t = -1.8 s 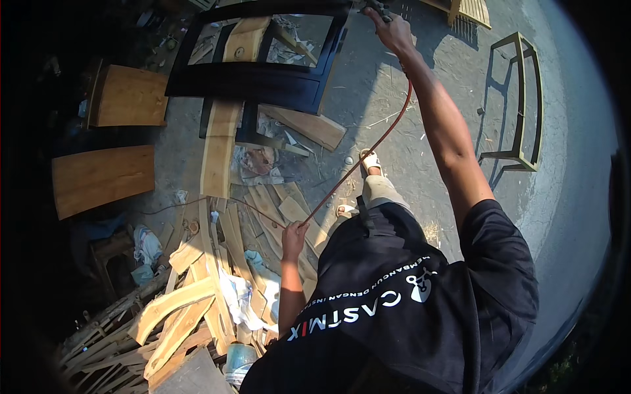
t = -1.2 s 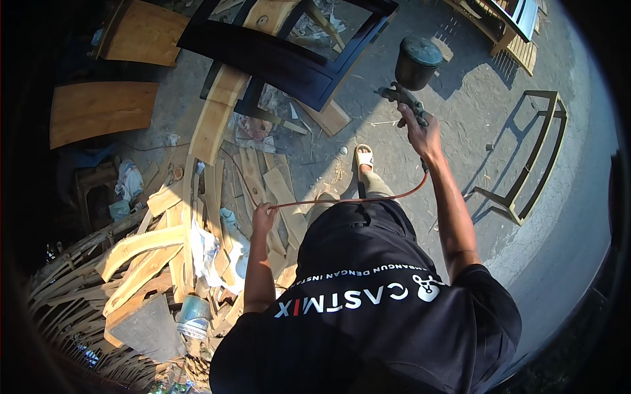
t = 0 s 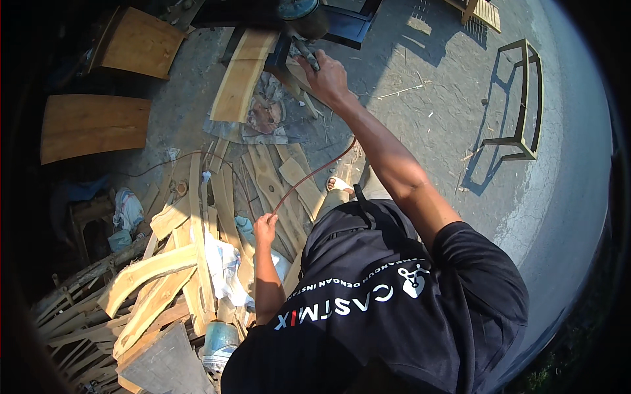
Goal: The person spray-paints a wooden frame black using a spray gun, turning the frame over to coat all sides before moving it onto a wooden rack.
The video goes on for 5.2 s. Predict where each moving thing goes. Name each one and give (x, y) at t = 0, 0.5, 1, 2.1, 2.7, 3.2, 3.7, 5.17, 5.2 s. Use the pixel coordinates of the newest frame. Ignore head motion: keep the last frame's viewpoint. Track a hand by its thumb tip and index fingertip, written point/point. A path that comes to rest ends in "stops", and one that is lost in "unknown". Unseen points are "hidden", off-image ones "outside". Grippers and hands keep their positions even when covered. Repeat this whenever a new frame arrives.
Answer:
spray gun with paint cup: (304, 41) (388, 60) (428, 34) outside outside outside outside outside outside
red air hose: (314, 173) (337, 182) (356, 159) (400, 92) (365, 81) (364, 88) (308, 54) (276, 34) (277, 34)
left hand: (276, 215)/(272, 216) (277, 212)/(274, 211) (284, 198)/(282, 197) (330, 132)/(327, 131) (297, 133)/(295, 133) (277, 133)/(276, 131) (230, 114)/(230, 115) (235, 87)/(236, 87) (236, 87)/(237, 87)
right hand: (299, 58)/(317, 61) (371, 77)/(383, 90) (418, 42)/(416, 55) outside outside outside outside outside outside

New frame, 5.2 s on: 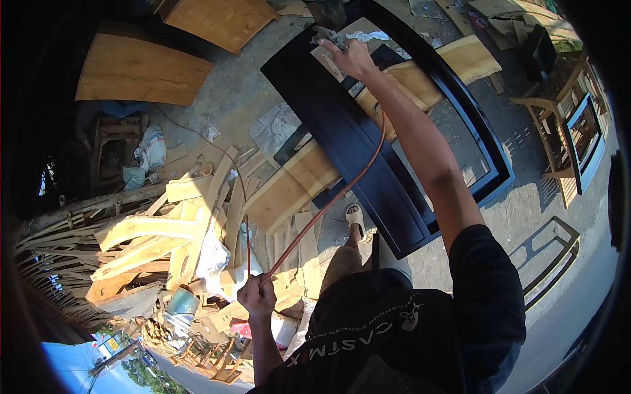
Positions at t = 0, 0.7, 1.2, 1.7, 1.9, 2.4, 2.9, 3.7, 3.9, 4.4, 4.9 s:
spray gun with paint cup: (331, 29) (370, 8) (290, 50) (337, 115) (374, 188) (409, 314) (372, 270) (278, 158) (300, 191) (351, 294) (368, 303)
red air hose: (335, 199) (344, 193) (328, 218) (294, 266) (295, 286) (300, 317) (295, 292) (248, 218) (243, 216) (268, 227) (281, 237)
left hand: (262, 276)/(263, 278) (284, 276)/(284, 281) (262, 283)/(262, 285) (226, 279)/(226, 280) (222, 277)/(221, 278) (233, 282)/(231, 282) (235, 285)/(232, 287) (198, 223)/(197, 224) (194, 208)/(192, 210) (214, 202)/(214, 200) (227, 212)/(227, 209)
right hand: (318, 44)/(335, 52) (357, 15)/(375, 24) (283, 70)/(300, 67) (325, 134)/(345, 141) (358, 203)/(372, 208) (388, 320)/(394, 313) (350, 278)/(362, 277) (264, 177)/(281, 181) (279, 198)/(293, 202) (335, 282)/(338, 278) (347, 295)/(352, 289)

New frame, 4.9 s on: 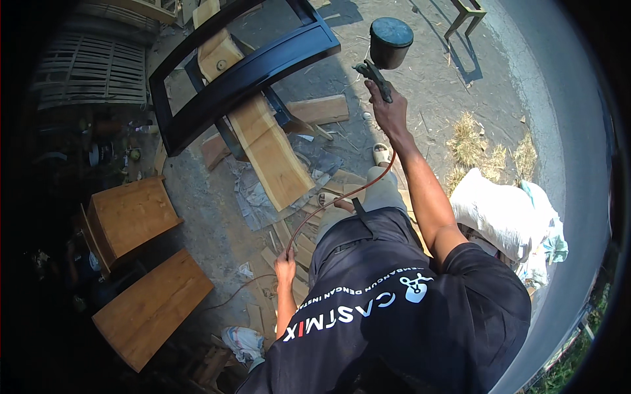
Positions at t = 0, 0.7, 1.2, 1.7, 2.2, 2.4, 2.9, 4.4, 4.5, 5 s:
spray gun with paint cup: (381, 65) (420, 59) (315, 106) (187, 217) (140, 204) (119, 197) (89, 166) (108, 142) (112, 129) (134, 76)
red air hose: (339, 199) (383, 181) (332, 207) (274, 248) (228, 244) (205, 230) (165, 194) (118, 152) (118, 141) (117, 108)
left hand: (291, 249)/(292, 251) (332, 233)/(331, 237) (296, 265)/(298, 268) (271, 300)/(279, 301) (235, 277)/(244, 279) (207, 267)/(217, 271) (162, 226)/(168, 230) (158, 105)/(159, 111) (166, 83)/(168, 88) (196, 27)/(200, 30)
right hand: (369, 84)/(371, 88) (421, 77)/(415, 84) (322, 131)/(318, 133) (199, 238)/(209, 236) (148, 218)/(152, 212) (125, 207)/(129, 201) (92, 176)/(97, 171) (107, 131)/(113, 129) (112, 116)/(117, 115) (135, 65)/(137, 69)

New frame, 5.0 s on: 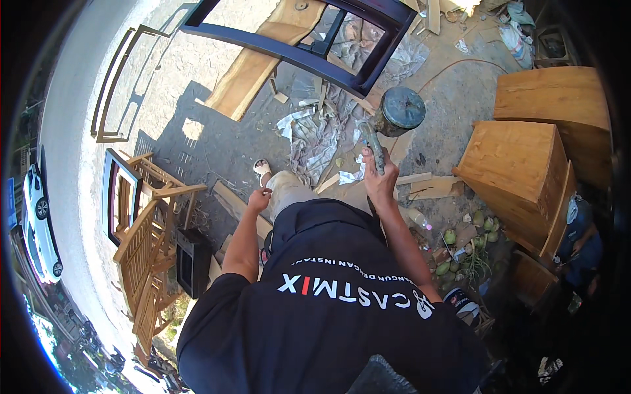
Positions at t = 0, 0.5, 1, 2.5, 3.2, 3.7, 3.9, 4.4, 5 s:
spray gun with paint cup: (383, 128) (255, 71) (177, 57) (161, 48) (188, 63) (255, 86) (289, 104) (333, 132) (206, 58)
red air hose: (439, 75) (291, 102) (230, 110) hidden (183, 144) (225, 139) (243, 143) (269, 149) (223, 93)
left hand: (270, 195)/(271, 191) (214, 200)/(217, 198) (247, 212)/(234, 195) (222, 223)/(217, 207) (219, 222)/(216, 206) (218, 221)/(215, 204) (220, 221)/(217, 203) (226, 226)/(219, 207) (226, 225)/(219, 208)
right hand: (364, 150)/(369, 149) (239, 89)/(249, 90) (170, 75)/(184, 78) (156, 64)/(169, 63) (178, 76)/(193, 76) (239, 96)/(253, 99) (267, 108)/(285, 114) (307, 131)/(322, 139) (194, 78)/(210, 76)

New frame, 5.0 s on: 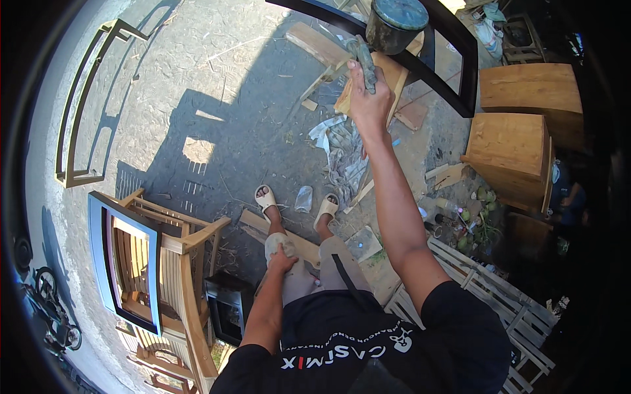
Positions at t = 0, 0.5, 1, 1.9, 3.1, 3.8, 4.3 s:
spray gun with paint cup: (376, 45) (290, 4) (341, 91) (378, 131) (376, 134) (368, 146) (384, 142)
red air hose: (412, 101) (407, 83) (431, 165) (473, 181) (471, 186) stops
left hand: (298, 260)/(278, 241) (294, 259)/(274, 240) (275, 241)/(264, 236) (280, 228)/(273, 223) (255, 186)/(253, 177) (255, 184)/(257, 170) (302, 163)/(306, 146)
right hand: (353, 65)/(359, 69) (269, 24)/(286, 35) (328, 127)/(330, 123) (365, 176)/(368, 156) (363, 175)/(360, 158) (360, 186)/(357, 169) (370, 183)/(355, 184)

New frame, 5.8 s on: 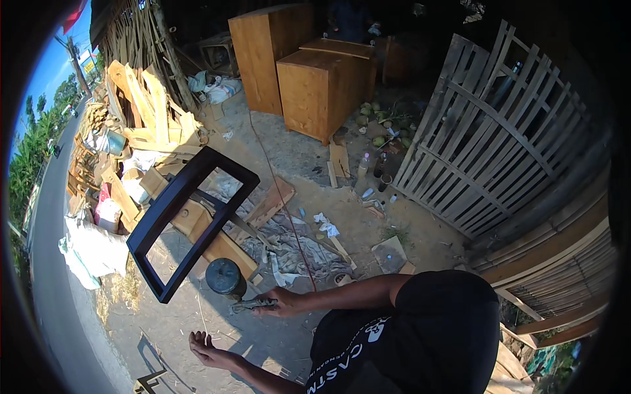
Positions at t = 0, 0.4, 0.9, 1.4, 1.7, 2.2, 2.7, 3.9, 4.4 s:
spray gun with paint cup: (238, 295) (241, 287) (245, 299) (249, 300) (255, 295) (250, 287) (245, 282) (248, 269) (244, 277)
red air hose: (291, 222) (274, 233) (271, 238) (273, 240) (281, 238) (277, 208) (279, 200) (278, 211) (257, 229)
left hand: (192, 346)/(192, 335) (215, 391)/(232, 344) outside (172, 374)/(185, 368) (185, 364)/(195, 360) (216, 343)/(226, 340) (228, 330)/(237, 328) (235, 323)/(242, 321) (236, 307)/(228, 304)
right hand: (256, 314)/(252, 309) (261, 310)/(259, 305) (260, 315)/(261, 312) (263, 318)/(260, 313) (267, 313)/(265, 309) (268, 300)/(263, 296) (261, 292)/(261, 290) (263, 287)/(262, 286) (262, 290)/(263, 293)

